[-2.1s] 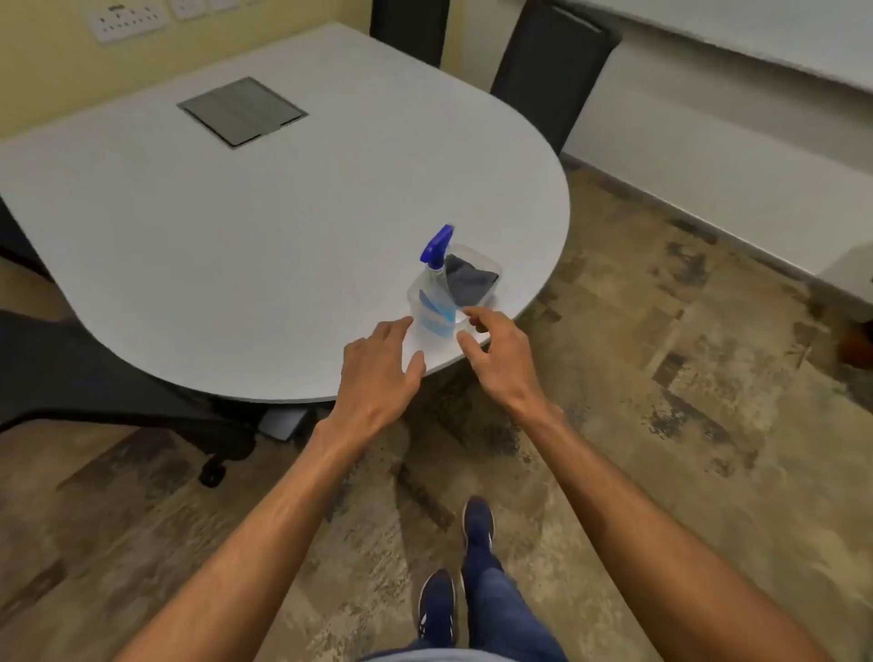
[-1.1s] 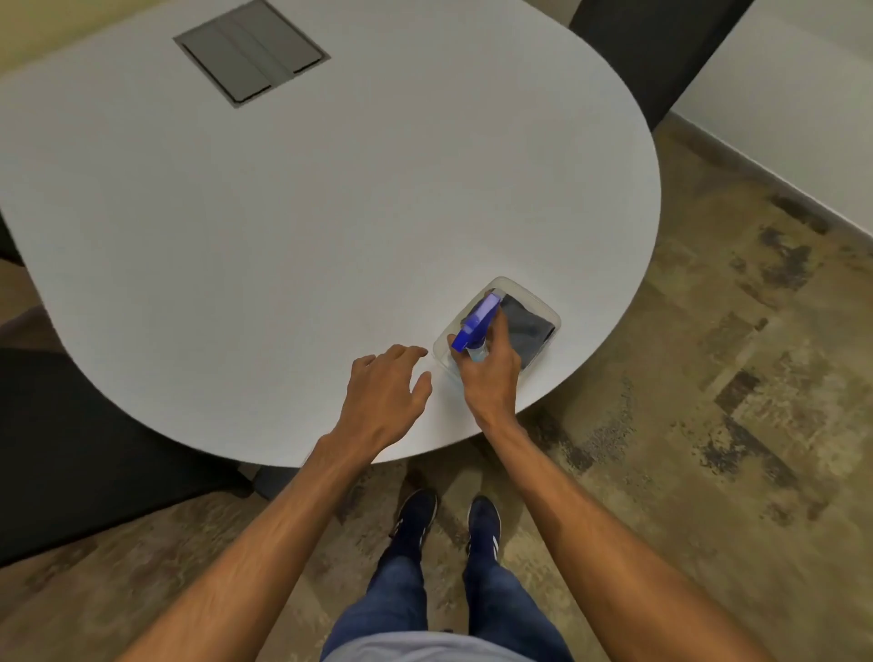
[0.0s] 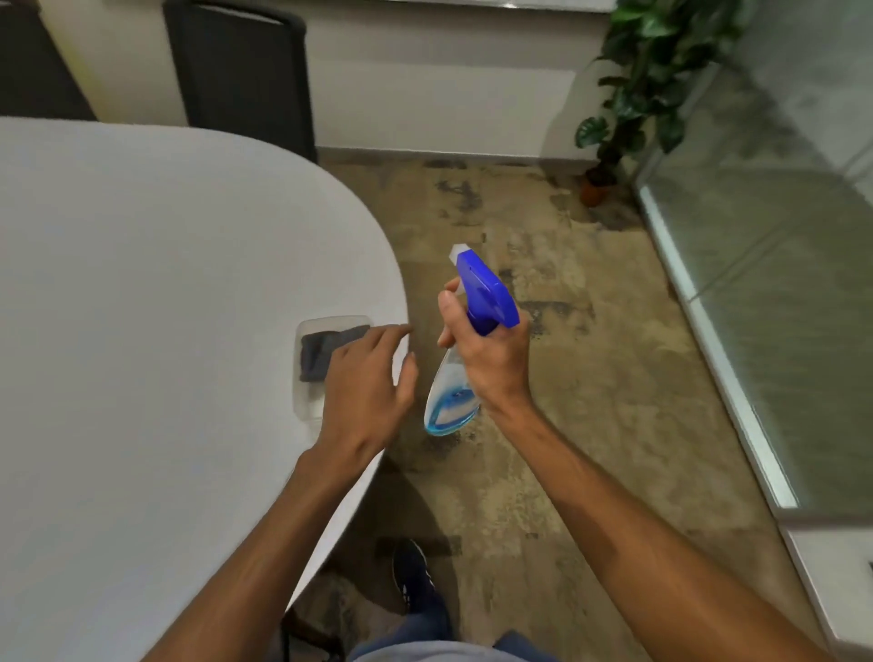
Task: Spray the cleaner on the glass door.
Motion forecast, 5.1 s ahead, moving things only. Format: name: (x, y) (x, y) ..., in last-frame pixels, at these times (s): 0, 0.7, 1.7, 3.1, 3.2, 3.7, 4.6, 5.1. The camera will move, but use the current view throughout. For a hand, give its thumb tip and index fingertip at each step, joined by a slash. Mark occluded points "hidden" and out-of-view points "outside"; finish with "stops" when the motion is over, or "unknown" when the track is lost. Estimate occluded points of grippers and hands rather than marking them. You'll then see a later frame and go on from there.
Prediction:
spray bottle of blue cleaner: (462, 358) outside hidden hidden hidden hidden hidden hidden
left hand: (422, 356)/(411, 334) outside unknown
right hand: (452, 301)/(459, 296) outside unknown

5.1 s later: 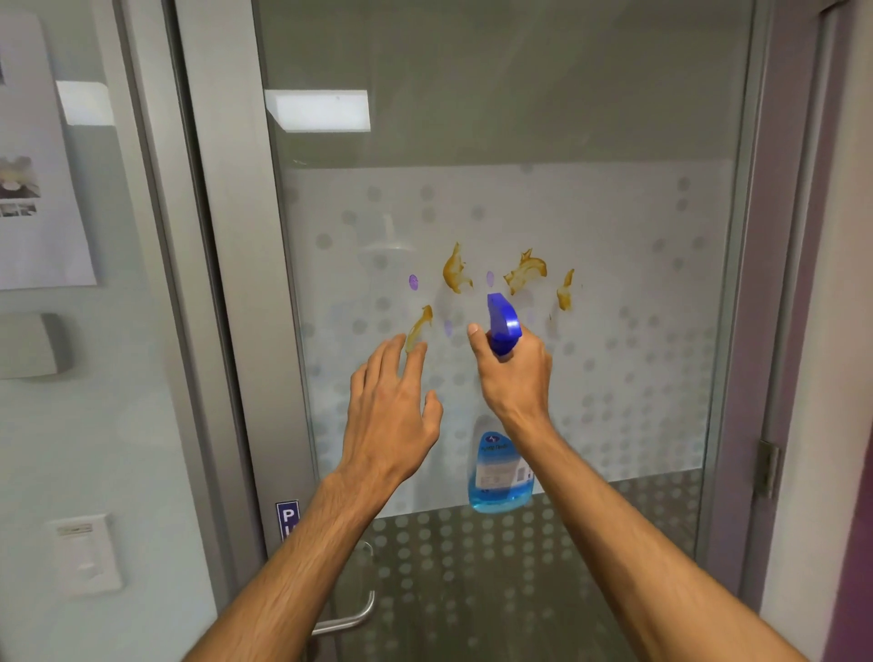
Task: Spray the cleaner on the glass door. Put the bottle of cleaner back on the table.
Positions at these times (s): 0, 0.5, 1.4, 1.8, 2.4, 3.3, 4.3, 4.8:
spray bottle of blue cleaner: (501, 416) (586, 424) (580, 521) (560, 621) outside hidden hidden hidden
left hand: (432, 392)/(416, 341) (481, 388)/(466, 340) (508, 468)/(484, 417) (484, 610)/(447, 545) outside unknown
right hand: (475, 325)/(487, 339) (568, 337)/(577, 354) (553, 446)/(561, 451) (524, 534)/(528, 531) outside unknown

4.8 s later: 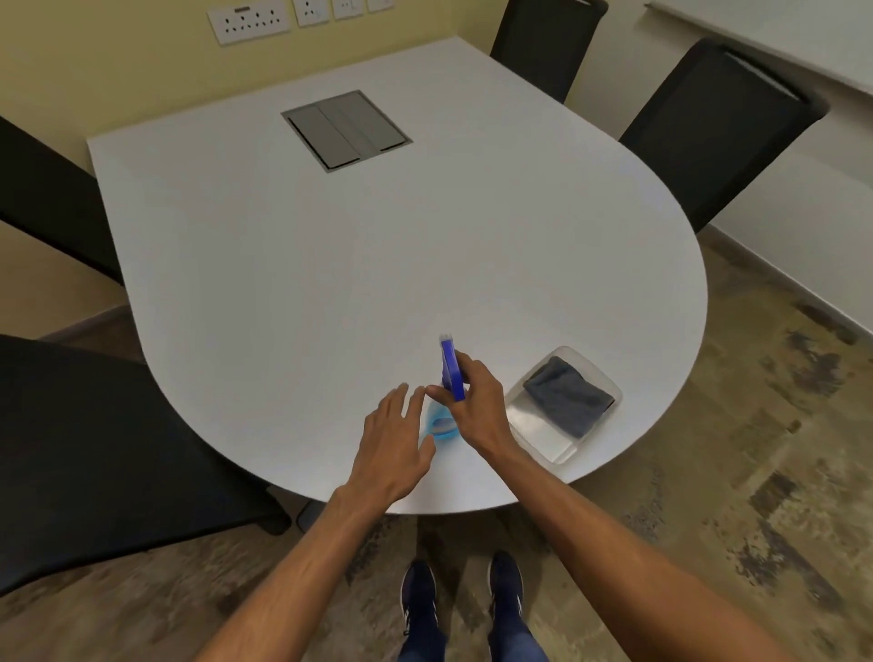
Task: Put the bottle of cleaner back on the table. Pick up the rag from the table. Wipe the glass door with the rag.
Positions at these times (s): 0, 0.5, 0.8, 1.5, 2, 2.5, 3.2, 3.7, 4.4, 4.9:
dark gray rag: (567, 396) (567, 396) (567, 396) (565, 383) (583, 369) (663, 343) outside outside hidden hidden
left hand: (435, 428)/(419, 382) (436, 433)/(413, 396) (475, 448)/(466, 423) (572, 447)/(532, 388) (610, 408)/(557, 358) (675, 353)/(659, 331) outside unknown
right hand: (430, 388)/(450, 361) (434, 399)/(454, 354) (521, 400)/(523, 380) (549, 399)/(548, 382) (598, 355)/(599, 352) (694, 334)/(709, 309) outside unknown

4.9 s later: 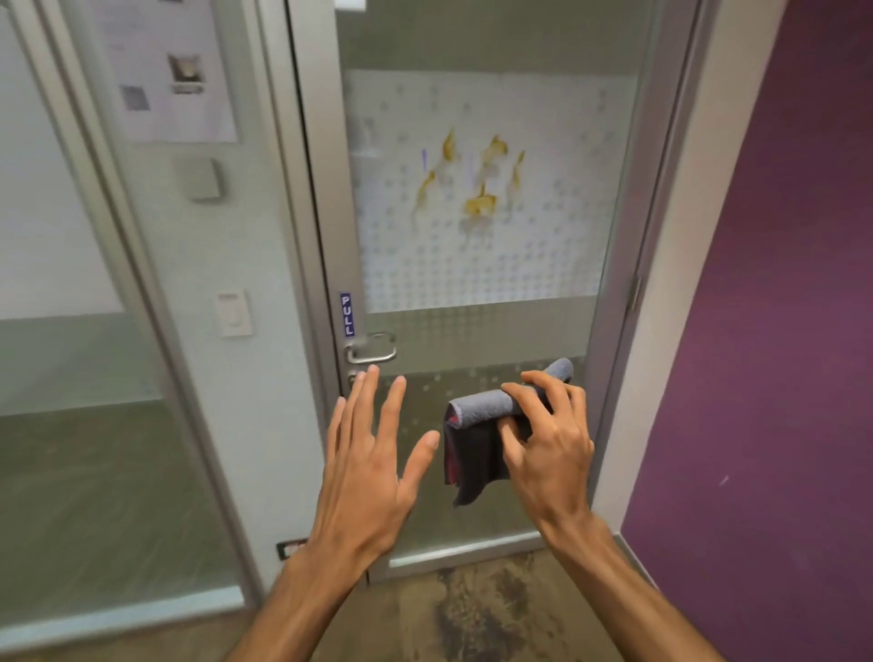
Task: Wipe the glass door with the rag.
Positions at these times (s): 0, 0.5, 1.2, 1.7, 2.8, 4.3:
dark gray rag: (498, 424) (525, 342) (512, 307) (453, 328) (451, 277) (525, 254)
left hand: (433, 430)/(404, 369) (478, 321)/(460, 286) (440, 297)/(427, 271) (414, 304)/(408, 279) (407, 283)/(400, 261) (456, 297)/(443, 274)
right hand: (508, 414)/(509, 389) (530, 341)/(531, 320) (514, 310)/(512, 292) (448, 330)/(447, 319) (427, 290)/(433, 266) (501, 259)/(516, 235)

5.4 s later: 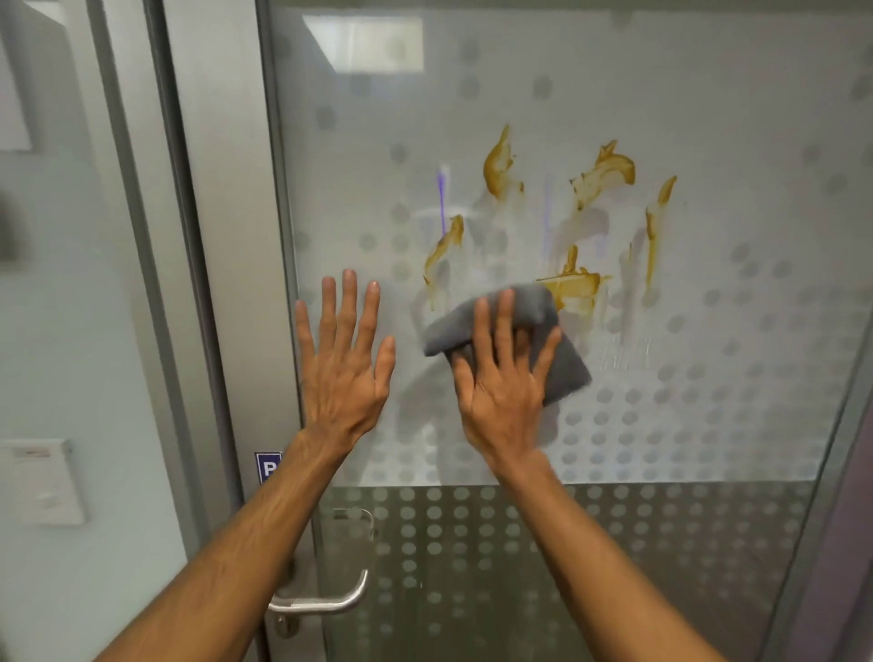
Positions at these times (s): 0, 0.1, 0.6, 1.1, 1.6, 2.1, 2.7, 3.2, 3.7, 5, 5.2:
dark gray rag: (509, 343) (501, 393) (454, 263) (521, 214) (538, 200) (576, 233) (668, 119) (657, 295) (674, 303) (847, 119) (792, 175)
left hand: (385, 334)/(365, 281) (385, 326)/(368, 273) (356, 256)/(344, 209) (382, 234)/(362, 175) (406, 234)/(386, 172) (448, 239)/(428, 174) (521, 244)/(507, 181) (535, 266)/(522, 205) (546, 312)/(534, 252) (639, 256)/(631, 193) (637, 241)/(635, 181)
right hand: (457, 357)/(490, 312) (450, 392)/(484, 350) (405, 286)/(396, 237) (467, 217)/(502, 165) (481, 210)/(496, 148) (519, 249)/(544, 190) (610, 155)/(611, 91) (601, 322)/(611, 270) (644, 333)/(618, 302) (787, 135)/(830, 62) (716, 208)/(754, 140)

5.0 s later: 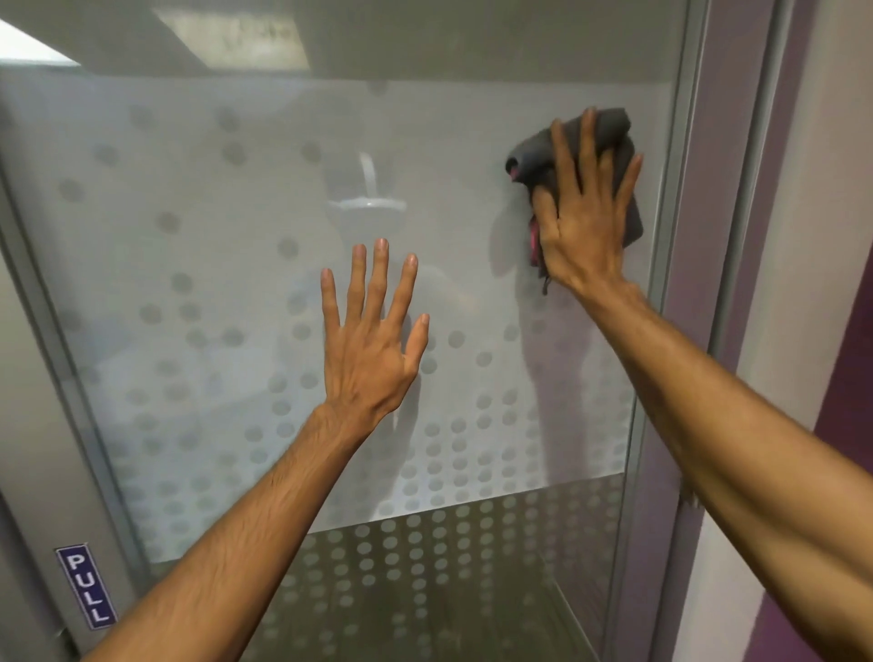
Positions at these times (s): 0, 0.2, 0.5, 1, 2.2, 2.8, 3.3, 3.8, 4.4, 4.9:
dark gray rag: (577, 182) (541, 231) (525, 354) (567, 151) (402, 204) (363, 201) (289, 396) (267, 177) (293, 411) (403, 199)
left hand: (418, 313)/(401, 256) (414, 299)/(403, 245) (432, 301)/(419, 249) (439, 289)/(422, 237) (274, 289)/(250, 232) (214, 314)/(176, 254) (175, 316)/(143, 256) (157, 325)/(126, 268) (153, 339)/(122, 277) (234, 330)/(199, 270)
right hand: (536, 194)/(558, 132) (489, 260)/(508, 200) (480, 378)/(494, 326) (514, 167)/(536, 104) (355, 252)/(351, 193) (314, 222)/(307, 160) (263, 430)/(226, 391) (209, 199)/(205, 129) (278, 439)/(236, 411) (355, 213)/(367, 148)

